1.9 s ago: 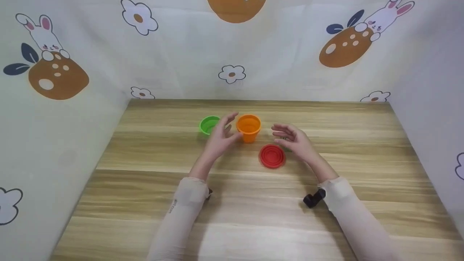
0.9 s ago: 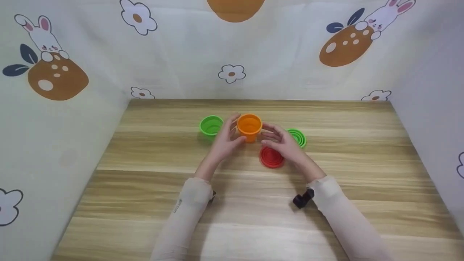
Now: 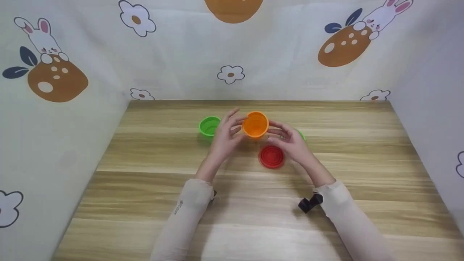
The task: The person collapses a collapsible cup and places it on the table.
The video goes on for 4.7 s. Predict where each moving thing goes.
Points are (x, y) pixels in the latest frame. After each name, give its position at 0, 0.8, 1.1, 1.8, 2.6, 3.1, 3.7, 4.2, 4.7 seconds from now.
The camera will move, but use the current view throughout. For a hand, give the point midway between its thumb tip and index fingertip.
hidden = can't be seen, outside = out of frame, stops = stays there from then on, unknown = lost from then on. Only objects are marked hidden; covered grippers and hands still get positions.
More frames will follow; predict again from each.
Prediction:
orange collapsible cup: (256, 125) (262, 134) (265, 144) (266, 152) stops
left hand: (244, 128) (251, 133) (254, 136) (261, 145) (260, 148) (260, 148) (258, 148) stops
right hand: (266, 133) (272, 133) (268, 139) (269, 147) stops

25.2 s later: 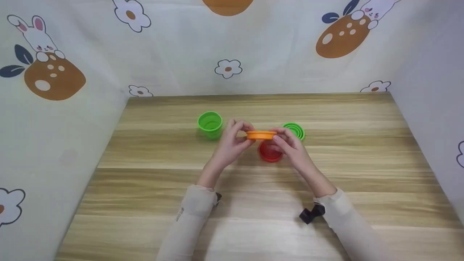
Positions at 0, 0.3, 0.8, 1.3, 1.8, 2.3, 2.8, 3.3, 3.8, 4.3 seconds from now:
orange collapsible cup: (261, 135) (262, 133) (261, 125) (260, 123) (258, 126) (256, 130) stops
left hand: (251, 138) (250, 135) (247, 129) (246, 128) (245, 131) (244, 134) (243, 129) (239, 119) (225, 114) (209, 114)
right hand: (270, 136) (270, 136) (269, 130) (266, 126) (264, 130) (261, 133) (262, 132) (260, 128) (250, 126) (239, 128)

